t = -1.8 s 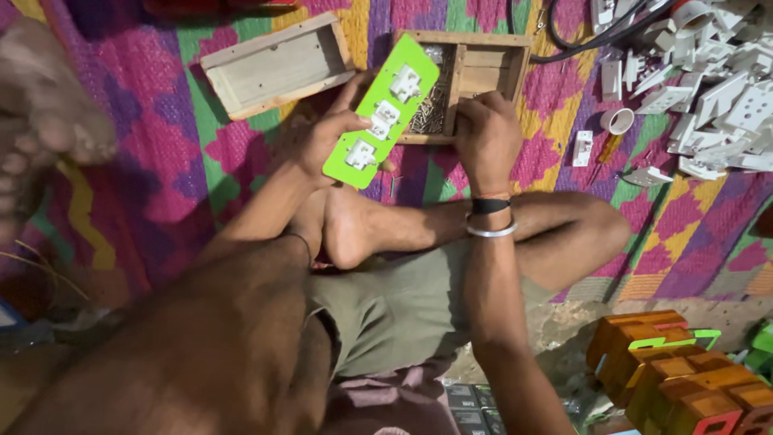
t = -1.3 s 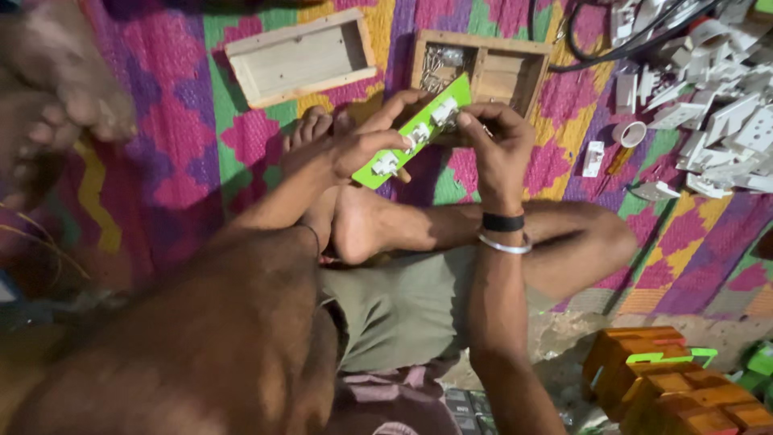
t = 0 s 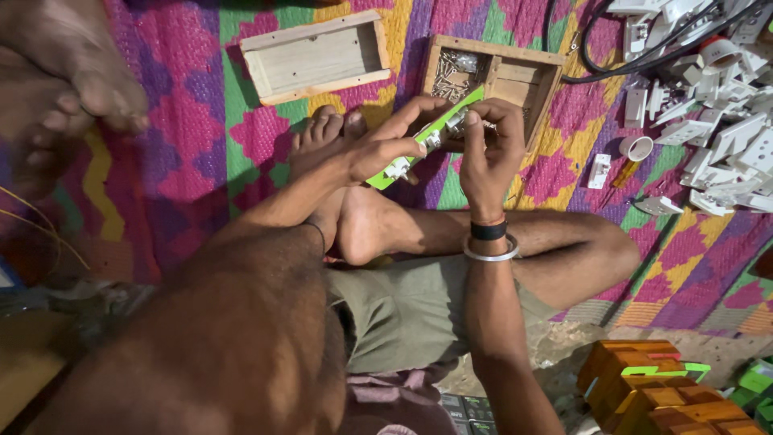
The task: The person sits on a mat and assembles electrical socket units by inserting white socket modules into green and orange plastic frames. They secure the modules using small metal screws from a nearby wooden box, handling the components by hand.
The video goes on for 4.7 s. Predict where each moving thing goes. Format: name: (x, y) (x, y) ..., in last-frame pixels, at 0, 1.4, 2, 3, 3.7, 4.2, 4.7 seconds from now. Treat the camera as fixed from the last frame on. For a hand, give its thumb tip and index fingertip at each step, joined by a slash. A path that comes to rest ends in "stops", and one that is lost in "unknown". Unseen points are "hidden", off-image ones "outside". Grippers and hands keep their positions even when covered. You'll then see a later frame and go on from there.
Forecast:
right hand: (472, 114)/(474, 113) (457, 120)/(465, 108) (479, 108)/(482, 108) (503, 118)/(506, 110) (481, 128)/(488, 116) (473, 126)/(481, 119) (471, 123)/(472, 114)

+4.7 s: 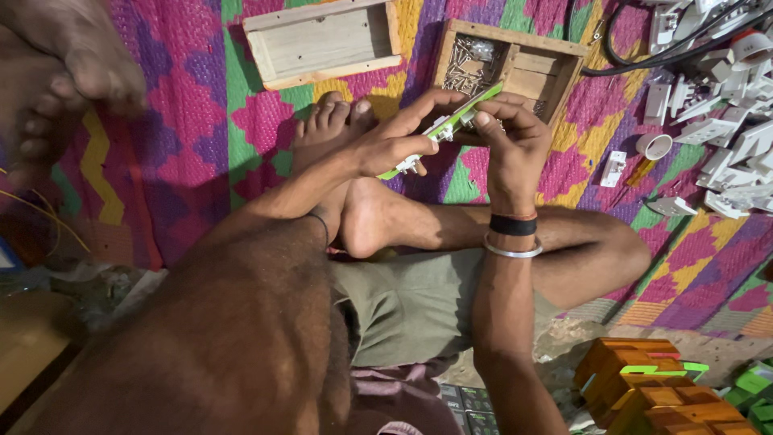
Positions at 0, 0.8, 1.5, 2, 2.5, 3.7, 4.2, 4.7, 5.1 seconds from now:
green faceplate with white sockets: (441, 129) (440, 128) (442, 131) (441, 133) (439, 133) outside outside outside outside
wooden back box: (322, 42) (322, 42) (322, 42) (322, 42) (322, 42) hidden outside outside outside
green assembled socket unit: hidden hidden hidden hidden hidden hidden outside outside (662, 31)
left hand: (432, 148)/(463, 97) (429, 149)/(463, 98) (432, 150)/(461, 96) (432, 152)/(464, 100) (431, 154)/(462, 101) (318, 62)/outside (316, 103)/(298, 27) outside outside
right hand: (481, 117)/(482, 108) (474, 110)/(482, 109) (485, 103)/(500, 108) (478, 106)/(501, 114) (479, 107)/(504, 115) (501, 95)/(504, 96) (664, 56)/(700, 39) outside (610, 70)/(695, 22)

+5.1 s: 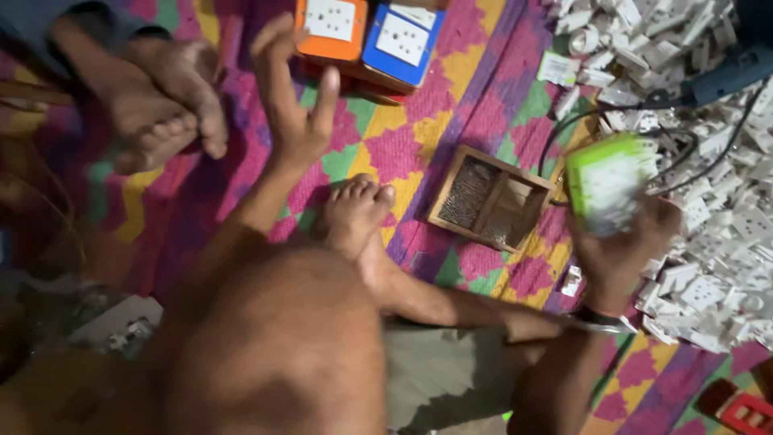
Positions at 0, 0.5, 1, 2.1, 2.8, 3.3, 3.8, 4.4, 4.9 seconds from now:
green assembled socket unit: (610, 187) (359, 15) (348, 1) (350, 30) (352, 30) (357, 18) (364, 22) stops
left hand: (333, 68)/(299, 27) outside unknown
right hand: (576, 206)/(630, 187) (367, 70)/(374, 3) (358, 60)/outside (433, 44)/(471, 2) (429, 3)/outside (404, 45)/(453, 2) (396, 68)/(455, 26) outside outside

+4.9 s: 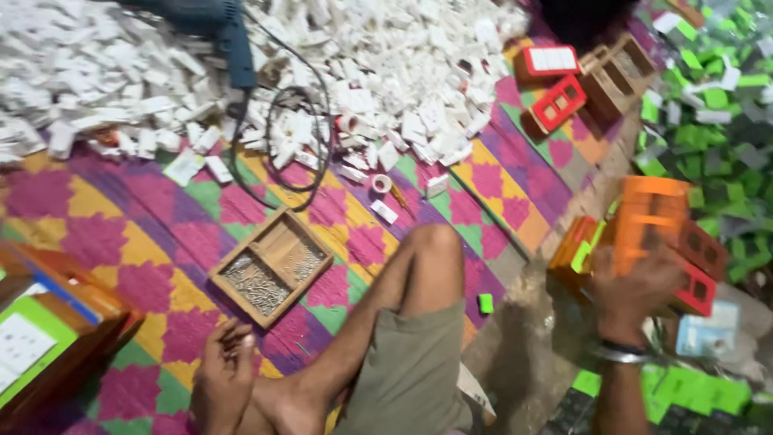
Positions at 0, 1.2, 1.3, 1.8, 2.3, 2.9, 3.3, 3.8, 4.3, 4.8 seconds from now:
orange three-slot frame: (650, 224) (182, 317) (186, 315) (196, 308) (203, 302) (195, 299) stops
wooden back box: (622, 224) (184, 322) (190, 318) (200, 313) (206, 307) (197, 303) stops
orange assembled socket unit: hidden hidden hidden hidden (385, 62) (221, 233) outside outside outside outside
left hand: (253, 340)/(232, 319) (202, 347)/(137, 332) (207, 343)/(148, 323) (213, 343)/(144, 317) (217, 338)/(147, 316) (234, 306)/(189, 275) outside (163, 376)/(158, 363) (219, 364)/(201, 358) (229, 349)/(214, 333)
right hand: (597, 250)/(648, 232) (306, 306)/(280, 286) (306, 297)/(285, 286) (342, 214)/(335, 191) (360, 24)/(403, 13) (221, 257)/(220, 202) (147, 335)/(122, 304) (248, 309)/(241, 300) (363, 129)/(355, 131) (420, 67)/(421, 71)

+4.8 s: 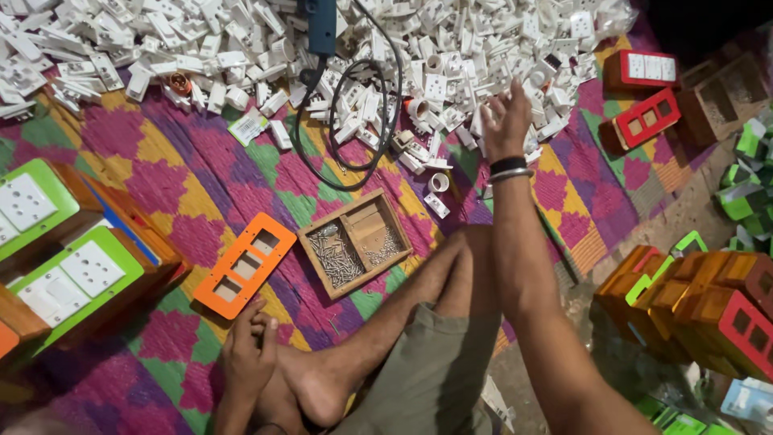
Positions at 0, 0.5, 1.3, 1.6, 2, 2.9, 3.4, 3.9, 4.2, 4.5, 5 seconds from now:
orange three-slot frame: (245, 265) (245, 265) (245, 265) (245, 265) (245, 265) (254, 259) (255, 268) (297, 290) (308, 293) (302, 287) (324, 275)
orange assembled socket unit: (10, 332) (10, 332) (10, 332) (10, 332) outside outside (1, 352) (1, 352) hidden hidden hidden
dark red assembled socket unit: hidden (461, 100) (274, 228) (180, 226) hidden hidden hidden (29, 279) stops
white socket module: hidden hidden hidden hidden hidden hidden hidden hidden hidden (425, 97) (302, 293)
left hand: (272, 318)/(261, 299) (276, 317)/(262, 299) (315, 299)/(266, 239) (181, 327)/(92, 298) (4, 329)/outside (262, 301)/(212, 268) (257, 309)/(209, 277) (240, 305)/(256, 272) (263, 297)/(286, 277) (257, 294)/(283, 272) (267, 284)/(303, 260)
right hand: (520, 62)/(516, 65) (441, 49)/(514, 22) (214, 209)/(220, 155) (74, 235)/(48, 172) unknown

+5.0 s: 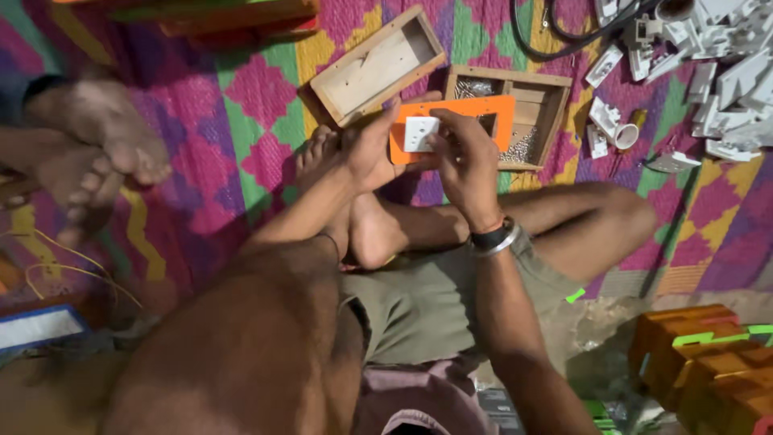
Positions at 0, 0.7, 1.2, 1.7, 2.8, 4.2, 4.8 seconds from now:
orange three-slot frame: (452, 130) (405, 72) (429, 88) (433, 93) (439, 97) (424, 84) (419, 100)
white socket module: (422, 134) (374, 104) (396, 106) (400, 110) (405, 113) (398, 106) (394, 116)
left hand: (394, 101)/(438, 99) (366, 92)/(385, 61) (391, 87)/(410, 57) (394, 92)/(413, 65) (400, 97)/(417, 71) (378, 93)/(395, 62) (383, 102)/(400, 74)
right hand: (432, 138)/(434, 114) (499, 120)/(505, 110) (469, 128)/(473, 125) (480, 123)/(479, 129) (422, 139)/(424, 132) (466, 132)/(466, 113) (458, 127)/(461, 122)

